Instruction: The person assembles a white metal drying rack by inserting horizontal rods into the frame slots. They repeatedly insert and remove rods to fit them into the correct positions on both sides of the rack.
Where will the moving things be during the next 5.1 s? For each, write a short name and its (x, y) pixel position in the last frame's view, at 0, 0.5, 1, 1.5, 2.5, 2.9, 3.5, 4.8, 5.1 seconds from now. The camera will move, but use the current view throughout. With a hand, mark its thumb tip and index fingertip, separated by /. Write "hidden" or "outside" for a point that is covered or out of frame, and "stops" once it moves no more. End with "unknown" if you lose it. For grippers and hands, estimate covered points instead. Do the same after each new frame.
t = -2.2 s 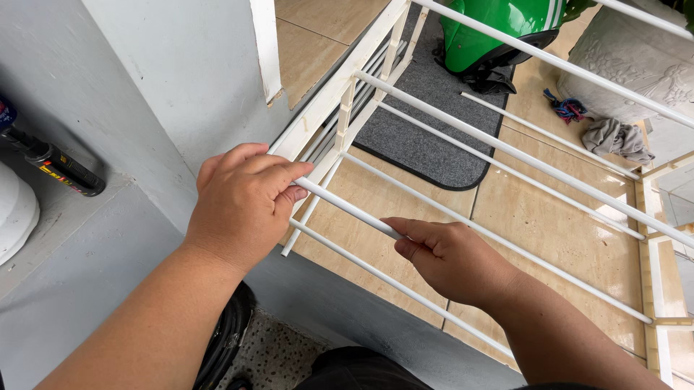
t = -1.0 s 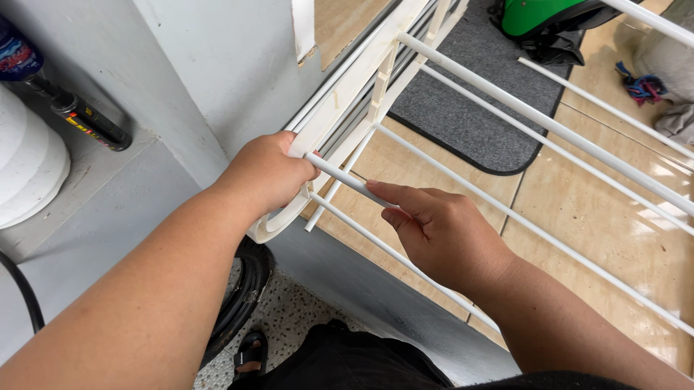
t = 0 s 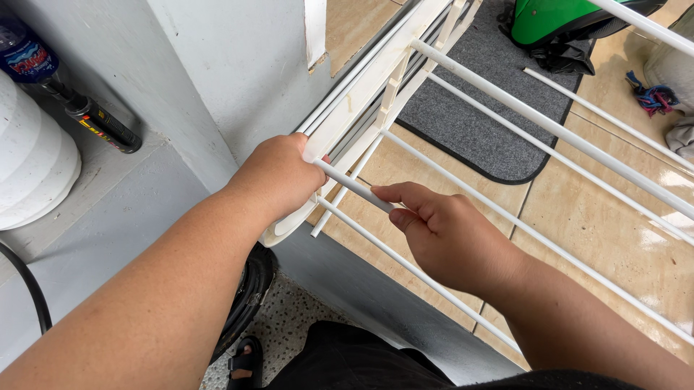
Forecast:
white metal rod: (363, 192) (368, 194) (356, 188) (353, 185) (340, 179) (374, 181) (449, 207) outside outside
white drying rack frame: (553, 152) (556, 155) (557, 154) (557, 153) (558, 156) (566, 156) (624, 165) stops
left hand: (320, 177)/(318, 162) (315, 179)/(318, 165) (312, 180)/(315, 167) (312, 179)/(317, 166) (316, 180)/(315, 169) (320, 175)/(301, 108) (375, 188)/(371, 184) outside outside
right hand: (389, 218)/(377, 200) (368, 220)/(382, 210) (365, 199)/(371, 230) (362, 202)/(377, 230) (345, 187)/(357, 216) (372, 198)/(382, 211) (478, 244)/(482, 228) outside outside

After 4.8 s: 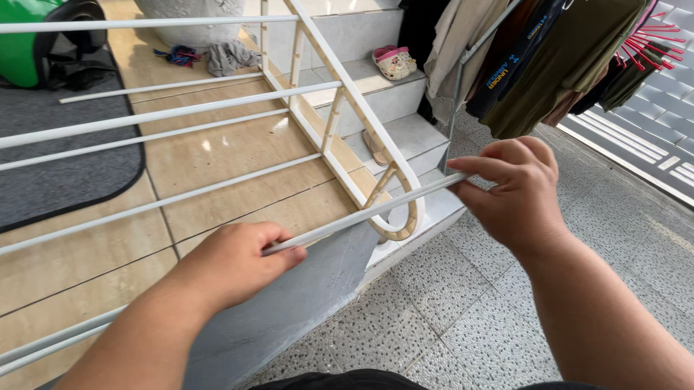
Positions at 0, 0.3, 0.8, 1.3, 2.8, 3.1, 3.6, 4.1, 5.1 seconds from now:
white metal rod: (309, 237) (415, 178) (394, 149) (402, 133) (394, 141) (406, 132) (329, 182) (407, 135) (338, 191)
white drying rack frame: (141, 125) (141, 125) (141, 125) (248, 100) (260, 72) stops
left hand: (308, 254)/(293, 257) (419, 184)/(402, 201) (388, 158)/(379, 165) (385, 141)/(396, 128) (384, 149)/(389, 145) (410, 132)/(407, 129) (409, 133)/(414, 147) (421, 137)/(409, 136) (414, 133)/(404, 138)
right hand: (450, 181)/(453, 171) (439, 171)/(436, 153) (446, 160)/(449, 147) (431, 161)/(431, 155) (434, 133)/(431, 128) (426, 130)/(426, 123) (427, 132)/(422, 126) (424, 132)/(419, 127) (419, 134)/(417, 130)

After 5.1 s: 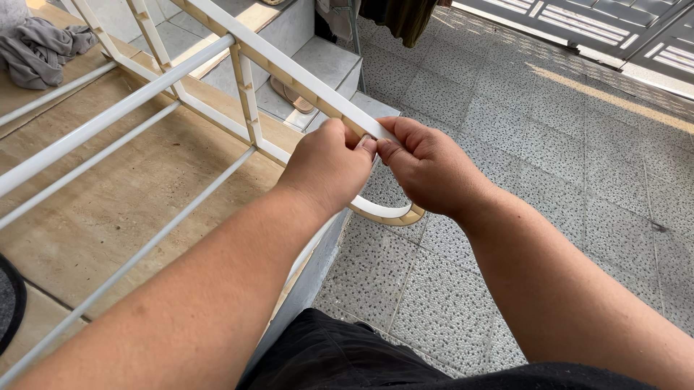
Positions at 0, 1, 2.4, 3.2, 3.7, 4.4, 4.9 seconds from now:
white metal rod: (309, 247) (296, 228) (356, 163) (361, 150) (287, 249) (358, 151) (290, 265)
left hand: (369, 142)/(357, 150) (363, 145)/(362, 157) (364, 175)/(354, 161) (358, 153)/(361, 161) (355, 147)/(366, 161) (357, 153)/(365, 170) (354, 158)/(363, 172)
right hand: (378, 144)/(367, 134) (376, 143)/(365, 134) (375, 151)/(365, 143) (374, 148)/(365, 137) (374, 143)/(361, 134) (373, 153)/(363, 146) (373, 156)/(360, 150)

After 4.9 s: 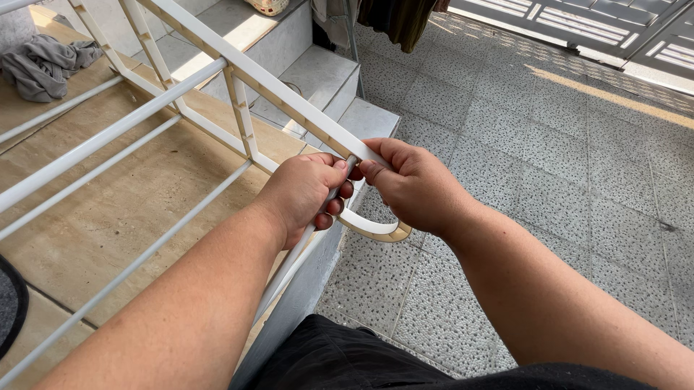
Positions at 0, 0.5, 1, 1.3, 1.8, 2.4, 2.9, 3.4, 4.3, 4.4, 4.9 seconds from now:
white metal rod: (284, 271) (289, 299) (289, 295) (298, 279) (231, 252) (277, 229) (338, 155) (348, 149) (287, 241) (288, 240) (350, 147)
white drying rack frame: (114, 135) (117, 137) (118, 147) (116, 130) (277, 166) (115, 131) (118, 120) (118, 120) (111, 136) (113, 137) (115, 132)
left hand: (345, 165)/(354, 178) (349, 167)/(364, 179) (357, 179)/(353, 173) (351, 166)/(357, 175) (317, 16)/(316, 60) (332, 140)/(332, 101) (338, 161)/(342, 132) (347, 157)/(346, 138) (338, 156)/(357, 157) (341, 157)/(357, 156) (356, 154)/(347, 156)
right hand: (363, 163)/(351, 157) (366, 169)/(358, 159) (373, 198)/(373, 178) (370, 172)/(364, 158) (370, 161)/(364, 154) (371, 161)/(366, 155) (366, 155)/(361, 126) (370, 151)/(363, 127) (373, 155)/(355, 130) stops

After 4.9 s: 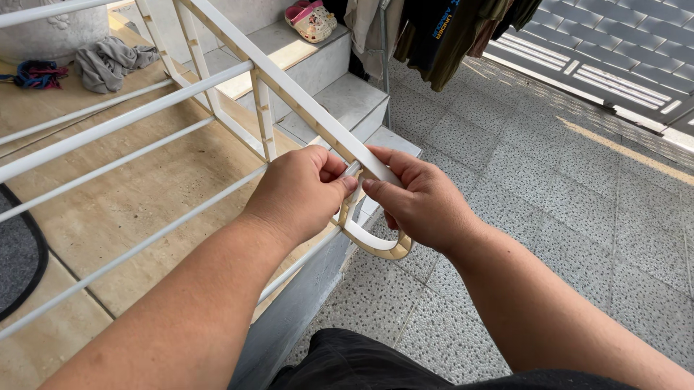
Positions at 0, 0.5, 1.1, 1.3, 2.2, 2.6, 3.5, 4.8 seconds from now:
white metal rod: (349, 171) (265, 257) (345, 170) (280, 265) (267, 273) (264, 258) (261, 263) (343, 177)
white drying rack frame: (125, 130) (131, 114) (126, 113) (126, 114) (131, 108) (135, 108) (133, 113) (131, 117)
left hand: (353, 179)/(345, 178) (339, 166)/(347, 179) (349, 176)/(342, 177) (347, 172)/(351, 178) (357, 174)/(341, 169) (355, 164)/(354, 172) (348, 160)/(351, 181) (355, 179)/(343, 169)

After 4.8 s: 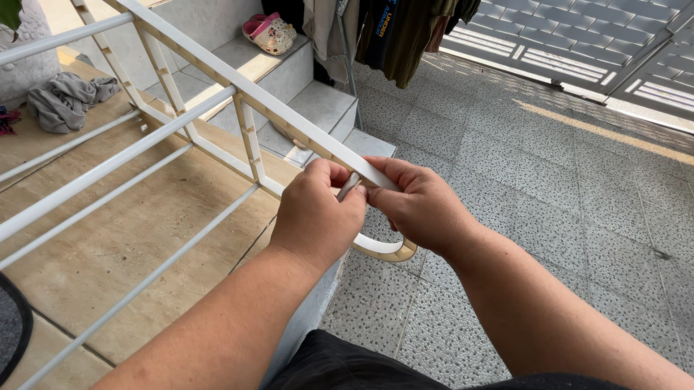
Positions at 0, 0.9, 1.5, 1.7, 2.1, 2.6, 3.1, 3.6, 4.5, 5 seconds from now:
white metal rod: (347, 188) (283, 289) (291, 293) (353, 179) (283, 282) (350, 184) (287, 281) (347, 191) (281, 310) (281, 313)
white drying rack frame: (125, 157) (127, 157) (127, 154) (125, 155) (128, 154) (130, 155) (132, 155) (130, 153) (122, 156) (127, 178)
left hand: (360, 189)/(345, 181) (344, 184)/(353, 185) (361, 182)/(347, 182) (357, 182)/(345, 187) (349, 175)/(352, 191) (359, 186)/(344, 184) (354, 175)/(352, 181) (356, 197)/(346, 185) (338, 188)/(348, 192) (341, 187)/(356, 196)
right hand: (365, 192)/(356, 169) (367, 192)/(359, 167) (364, 192)/(355, 170) (364, 191)/(356, 173) (363, 191)/(355, 171) (362, 196)/(356, 177) (363, 190)/(355, 171) (363, 196)/(357, 176) (360, 192)/(355, 171) (367, 204)/(367, 191)

